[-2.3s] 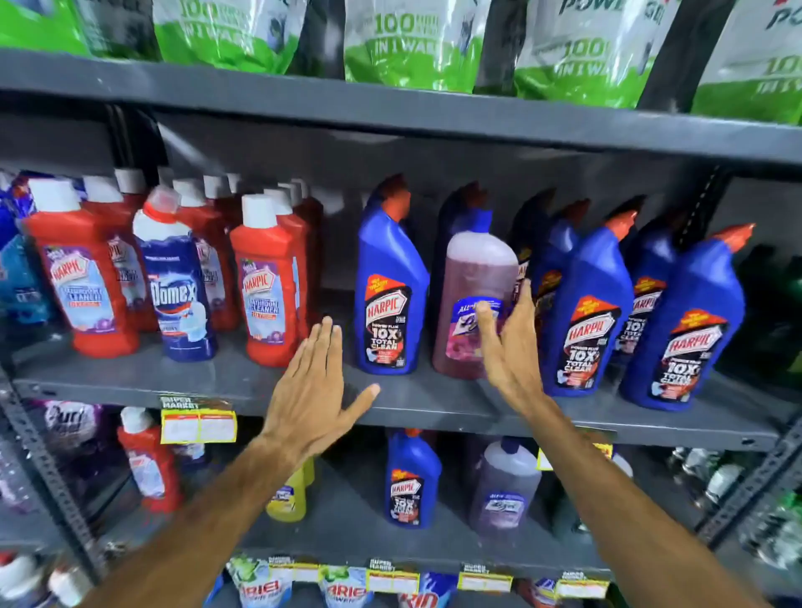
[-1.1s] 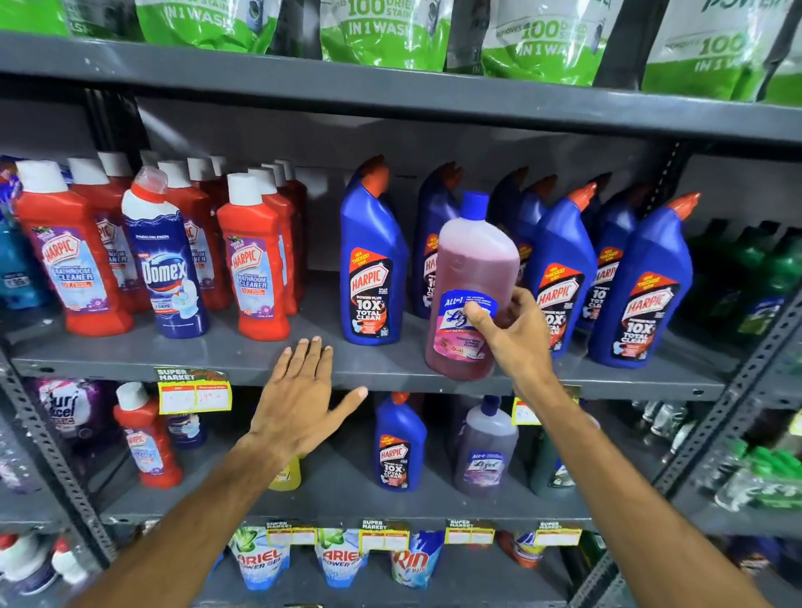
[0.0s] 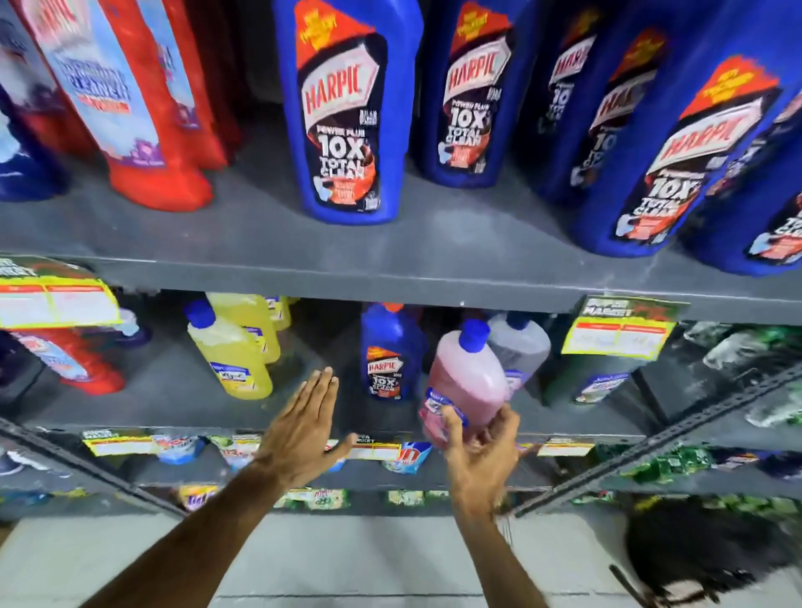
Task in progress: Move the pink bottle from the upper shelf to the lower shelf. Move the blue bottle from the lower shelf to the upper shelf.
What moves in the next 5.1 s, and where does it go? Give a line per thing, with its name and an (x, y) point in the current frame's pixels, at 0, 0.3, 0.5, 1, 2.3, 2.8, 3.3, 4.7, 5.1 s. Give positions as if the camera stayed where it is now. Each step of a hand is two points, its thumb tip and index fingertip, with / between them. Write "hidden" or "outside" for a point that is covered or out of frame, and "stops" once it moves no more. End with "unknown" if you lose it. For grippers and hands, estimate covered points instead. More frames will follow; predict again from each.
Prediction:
pink Lizol bottle with blue cap: (464, 385) (448, 366) (444, 355) (476, 472) stops
blue Harpic bottle with orange cap: (390, 352) (390, 352) (390, 352) (390, 352) (428, 326) (492, 83) (488, 97) (485, 103) (504, 115)
left hand: (352, 432)/(327, 380) (360, 431)/(332, 389) (362, 432)/(334, 386) (358, 433)/(334, 389) (330, 395)/(287, 289) (349, 265)/(267, 165) (353, 268)/(283, 182) (354, 263)/(283, 178) (342, 409)/(305, 323)
right hand: (446, 407)/(484, 400) (440, 398)/(481, 390) (439, 385)/(478, 382) (388, 383)/(430, 353) (400, 357)/(448, 251) outside (489, 30)/outside (462, 212)/(513, 149) (493, 346)/(506, 328)

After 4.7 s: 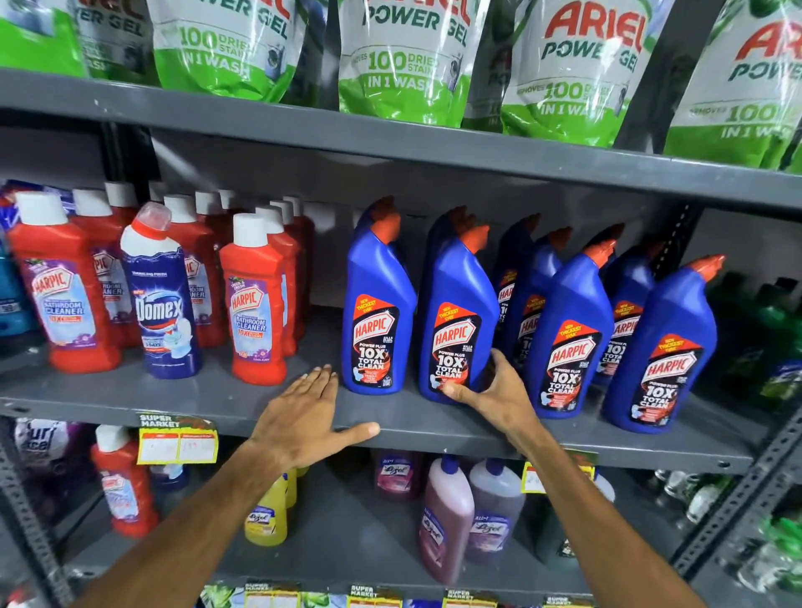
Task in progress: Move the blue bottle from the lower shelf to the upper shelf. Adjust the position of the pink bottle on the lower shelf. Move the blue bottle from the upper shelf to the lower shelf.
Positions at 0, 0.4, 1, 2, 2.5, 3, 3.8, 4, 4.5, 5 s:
pink Lizol bottle with blue cap: (446, 518) (446, 518) (435, 506) (397, 490) (398, 491) stops
dark blue Domex bottle: (160, 297) (160, 297) (160, 297) (160, 297) (160, 297) (160, 297) (160, 297) (160, 297) (210, 301) (166, 319)
left hand: (376, 423)/(332, 365) (359, 538)/(337, 465) (356, 585)/(330, 521) (355, 589)/(327, 531) (354, 589)/(327, 531) (353, 594)/(325, 533) (143, 477)/(79, 411) (98, 434)/(43, 377) (82, 423)/(53, 379) (72, 443)/(37, 388)
right hand: (442, 390)/(473, 350) (469, 485)/(478, 472) (427, 544)/(460, 524) (393, 541)/(405, 509) (394, 542)/(407, 510) (409, 538)/(441, 502) (173, 407)/(193, 360) (157, 356)/(204, 320) (150, 338)/(185, 313) (78, 365)/(140, 331)

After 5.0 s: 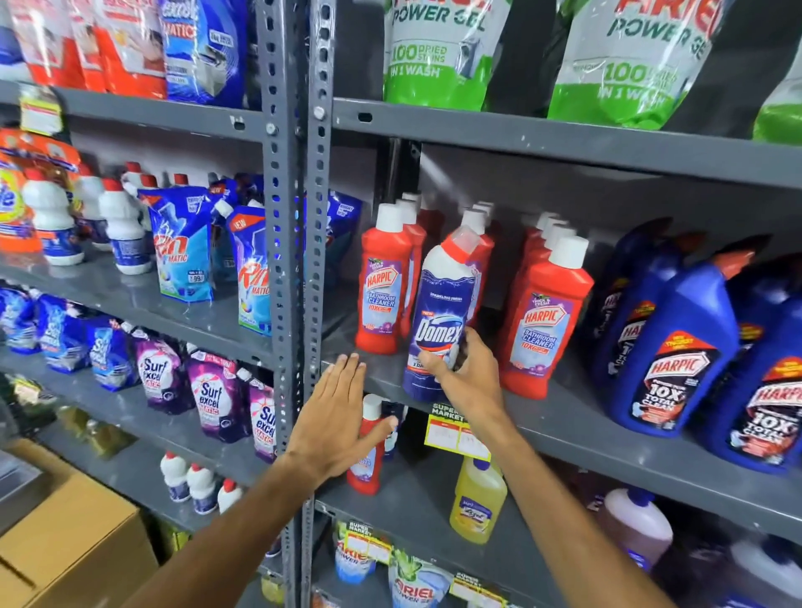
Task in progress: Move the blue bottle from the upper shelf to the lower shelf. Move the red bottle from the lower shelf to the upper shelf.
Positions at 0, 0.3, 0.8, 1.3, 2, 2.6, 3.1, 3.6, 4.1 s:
dark blue Domex bottle: (441, 318) (406, 356) (403, 485) (418, 463) stops
red Harpic bottle with white cap: (367, 451) (367, 451) (367, 451) (367, 451) (367, 451) (370, 458) (393, 436) (445, 317) (449, 305)
left hand: (393, 416)/(358, 362) (376, 476)/(343, 418) (365, 531)/(336, 483) (369, 540)/(337, 498) (370, 529)/(340, 489) (366, 538)/(339, 492) (371, 487)/(337, 422) (404, 395)/(356, 339) (397, 385)/(351, 345)
right hand: (416, 354)/(443, 330) (386, 408)/(410, 374) (382, 521)/(405, 492) (403, 488)/(422, 472) (363, 500)/(389, 476) (359, 487)/(378, 469) (372, 472)/(397, 451) (430, 358)/(452, 333) (433, 332)/(456, 311)

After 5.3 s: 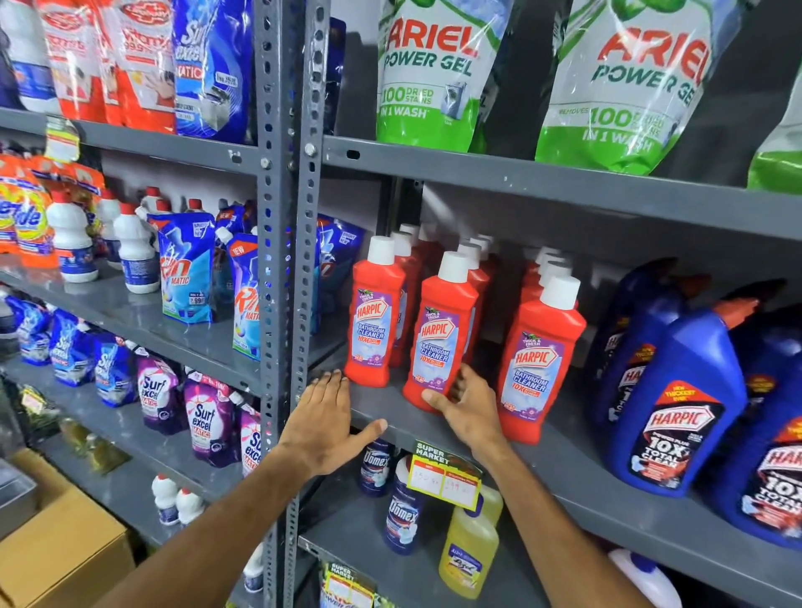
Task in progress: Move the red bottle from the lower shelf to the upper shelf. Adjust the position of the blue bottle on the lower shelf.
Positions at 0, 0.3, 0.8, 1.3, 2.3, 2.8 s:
dark blue Domex bottle: (403, 506) (403, 506) (403, 506) (403, 506) (366, 472) (365, 471)
left hand: (382, 422)/(342, 374) (382, 421)/(343, 373) (370, 480)/(339, 423) (365, 539)/(337, 494) (358, 553)/(327, 508) (357, 553)/(328, 508)
right hand: (420, 395)/(441, 367) (420, 395)/(441, 366) (448, 424)/(465, 398) (398, 550)/(415, 519) (353, 520)/(366, 504) (350, 516)/(367, 501)

